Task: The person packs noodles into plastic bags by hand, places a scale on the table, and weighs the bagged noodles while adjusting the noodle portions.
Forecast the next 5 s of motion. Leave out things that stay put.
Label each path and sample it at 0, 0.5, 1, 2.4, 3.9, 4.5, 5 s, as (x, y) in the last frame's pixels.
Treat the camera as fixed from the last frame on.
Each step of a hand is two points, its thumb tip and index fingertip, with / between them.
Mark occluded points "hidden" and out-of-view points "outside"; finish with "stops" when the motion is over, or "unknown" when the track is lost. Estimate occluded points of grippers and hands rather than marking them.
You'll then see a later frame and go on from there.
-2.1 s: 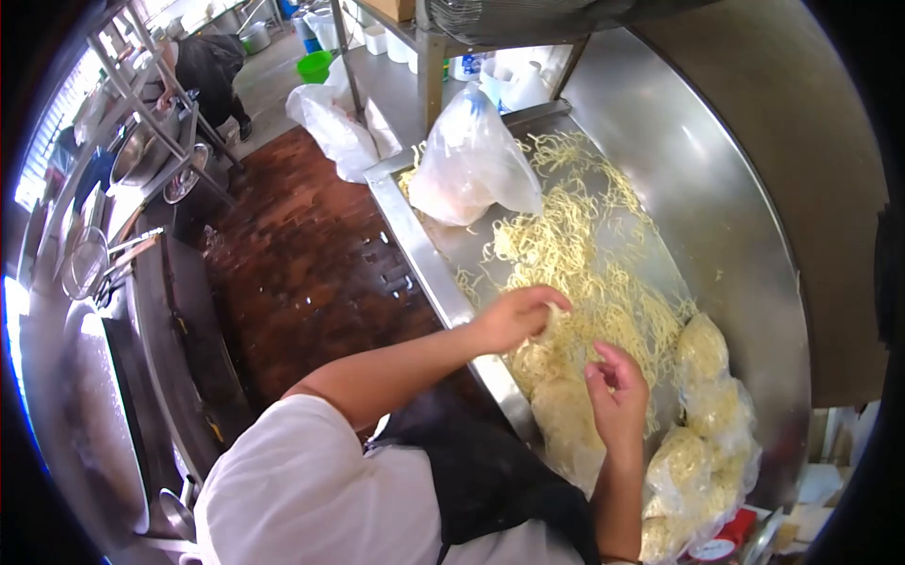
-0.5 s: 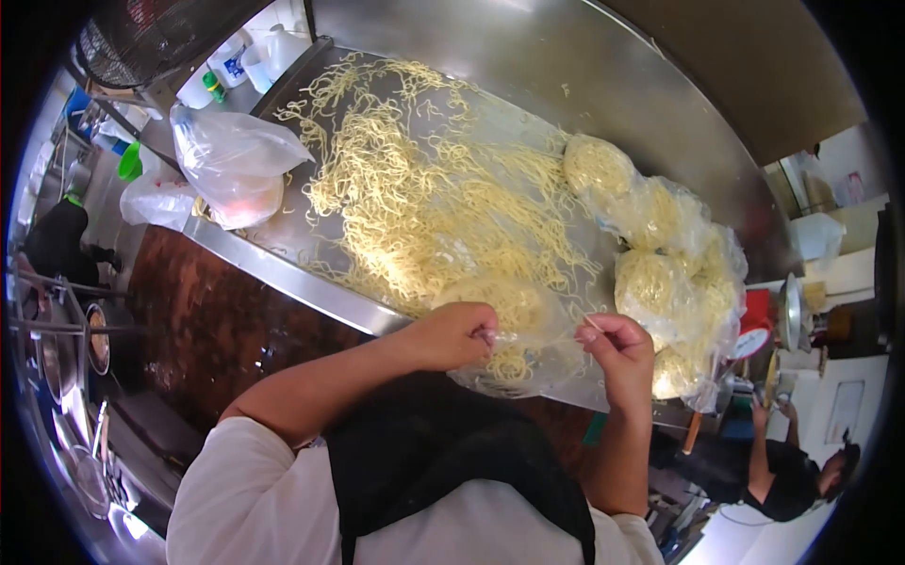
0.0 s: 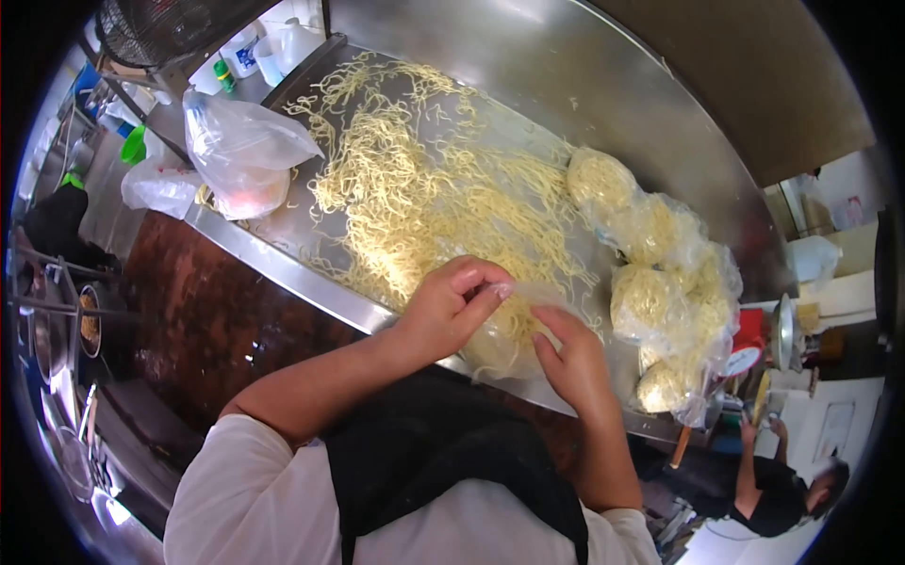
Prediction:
clear plastic bag of noodles: (506, 328) (500, 325) (471, 316) (339, 291) (342, 278) (328, 270) (346, 300)
left hand: (502, 292)/(501, 290) (464, 267)/(469, 268) (455, 326)/(432, 227) (391, 288)/(383, 245) (359, 285)/(369, 257) (355, 267)/(345, 287) (374, 288)/(373, 265)
right hand: (539, 330)/(540, 317) (549, 393)/(553, 392) (482, 334)/(505, 295) (367, 276)/(365, 276) (369, 260)/(371, 237) (363, 282)/(359, 264) (377, 298)/(370, 293)

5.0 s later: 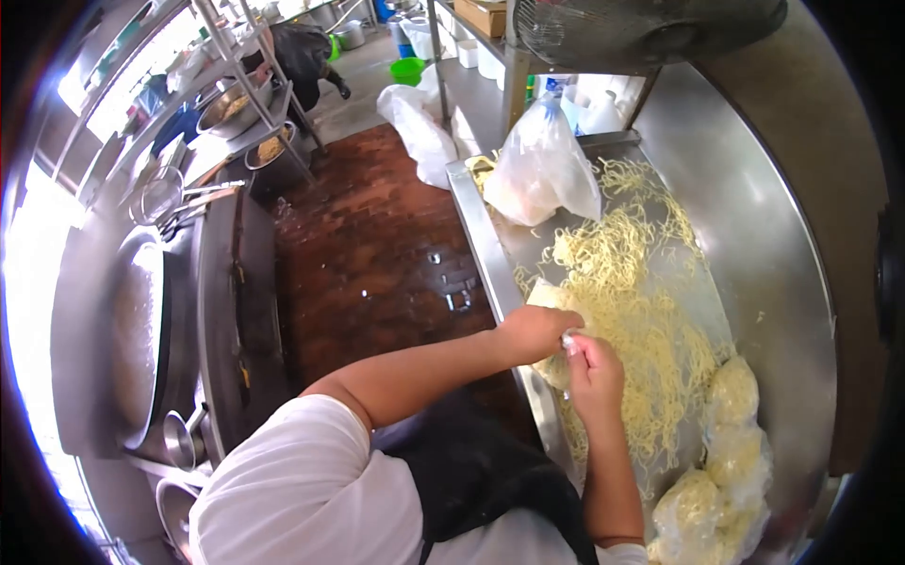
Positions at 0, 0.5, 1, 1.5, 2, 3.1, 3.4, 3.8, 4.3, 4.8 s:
clear plastic bag of noodles: (554, 332) (535, 334) (527, 237) (539, 246) (543, 243) (543, 248) (543, 248) (544, 251) (543, 247) (541, 241)
left hand: (565, 341)/(575, 326) (577, 329)/(559, 335) (543, 249)/(527, 253) (534, 255)/(516, 259) (533, 254)/(514, 256) (528, 257)/(509, 254) (526, 259)/(510, 255) (526, 259)/(510, 257) (526, 285)/(569, 266) (520, 281)/(565, 267)
right hand: (575, 349)/(572, 341) (562, 375)/(577, 361) (516, 310)/(550, 293) (508, 330)/(528, 313) (517, 323)/(528, 318) (540, 313)/(541, 316) (541, 313)/(542, 316) (542, 312)/(542, 315) (538, 307)/(583, 304) (538, 309)/(584, 306)

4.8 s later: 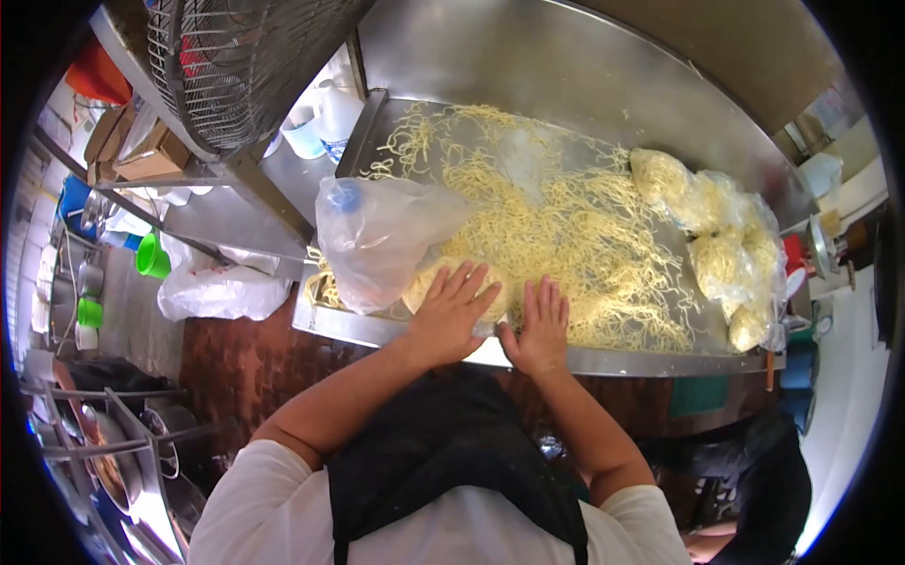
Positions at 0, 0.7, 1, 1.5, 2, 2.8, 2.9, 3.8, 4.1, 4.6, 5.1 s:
pile of loose yellow noodles: (560, 243) (560, 243) (560, 243) (560, 243) (560, 243) (560, 243) (560, 243) (568, 231) (592, 232) (593, 246) (605, 217)

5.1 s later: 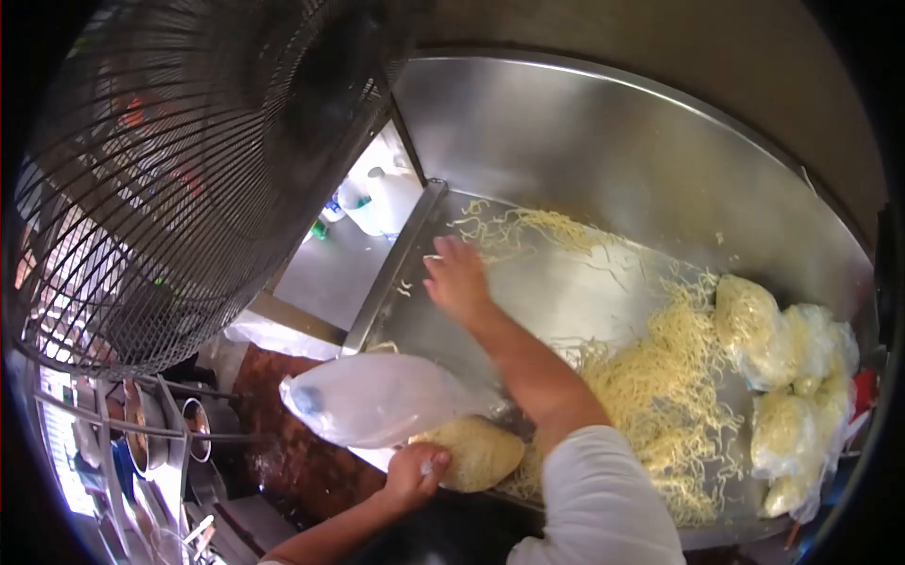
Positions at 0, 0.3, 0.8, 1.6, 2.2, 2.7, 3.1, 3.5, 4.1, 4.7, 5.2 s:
clear plastic bag of noodles: (471, 453) (477, 453) (469, 450) (468, 456) (464, 459) (457, 456) (459, 457) (442, 458) (441, 456) (449, 477) (460, 458)
pile of loose yellow noodles: (653, 395) (669, 382) (645, 413) (665, 436) (678, 438) (684, 432) stops
left hand: (446, 460)/(443, 463) (446, 455)/(444, 465) (446, 453)/(442, 462) (449, 442)/(448, 453) (449, 460)/(453, 463) (422, 485)/(419, 468) (430, 496)/(433, 487) (425, 502)/(427, 494) (405, 464)/(404, 465) (462, 519)/(469, 482) (467, 512)/(482, 470)
right hand: (429, 280)/(433, 258) (542, 233)/(540, 222) (578, 321)/(585, 317) (535, 469)/(541, 450) (528, 434)/(528, 423) (624, 431)/(625, 421) (495, 481)/(512, 440) (438, 477)/(456, 461) (447, 471)/(464, 455) (497, 495)/(532, 458) (526, 459)/(552, 420)

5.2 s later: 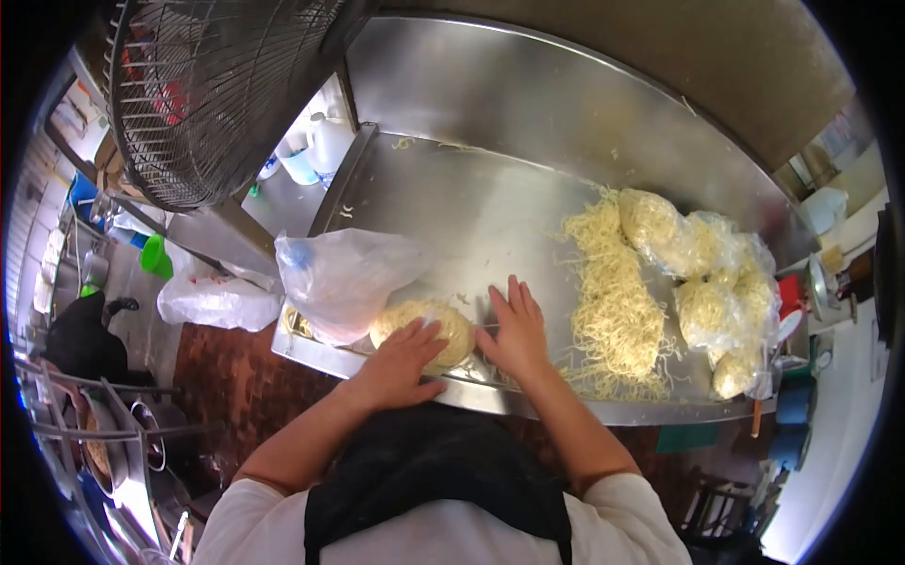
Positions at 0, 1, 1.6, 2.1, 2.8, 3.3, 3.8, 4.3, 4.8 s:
clear plastic bag of noodles: (423, 332) (439, 328) (429, 336) (427, 333) (422, 358) outside outside hidden hidden
left hand: (441, 387)/(445, 342) (435, 356)/(440, 328) (414, 365)/(403, 361) (415, 360)/(402, 357) (413, 371)/(407, 380) outside unknown
right hand: (480, 329)/(496, 289) (532, 364)/(534, 364) (567, 312)/(565, 311) (519, 343)/(522, 329) (515, 348)/(523, 324) (474, 379)/(464, 365) (430, 485)/(413, 479) (477, 483)/(469, 465) (574, 451)/(571, 435)

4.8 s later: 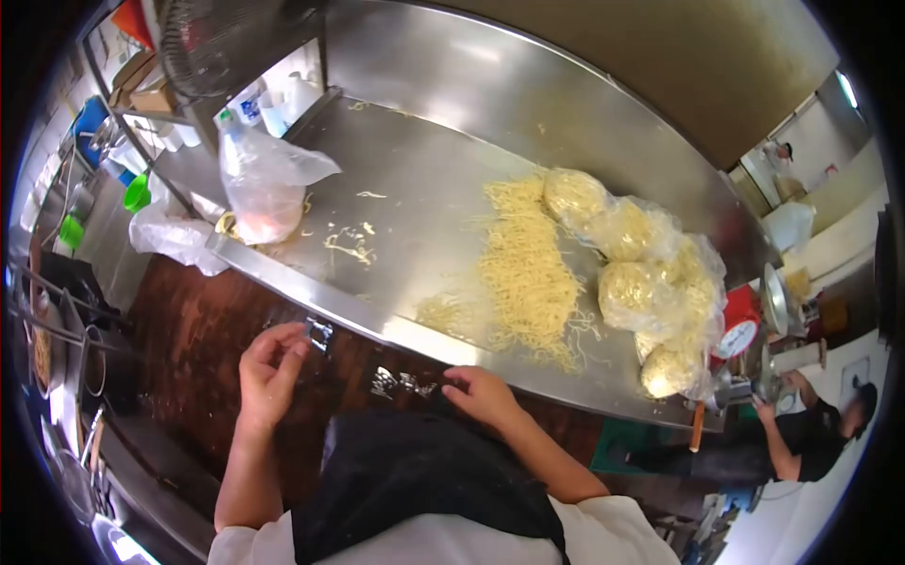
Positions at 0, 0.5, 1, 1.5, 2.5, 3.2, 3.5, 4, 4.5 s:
left hand: (300, 349)/(299, 329) (369, 323)/(373, 306) (369, 294)/(376, 280) (386, 304)/(393, 286) (407, 317)/(410, 301) (406, 320)/(410, 303) (407, 324)/(413, 305) (406, 321)/(412, 305) (421, 312)/(429, 293)
right hand: (447, 391)/(449, 376) (439, 331)/(442, 320) (429, 325)/(437, 318) (441, 331)/(448, 322) (448, 339)/(452, 331) (445, 341)/(450, 334) (446, 344)/(450, 336) (444, 346)/(449, 338) (457, 336)/(461, 330)

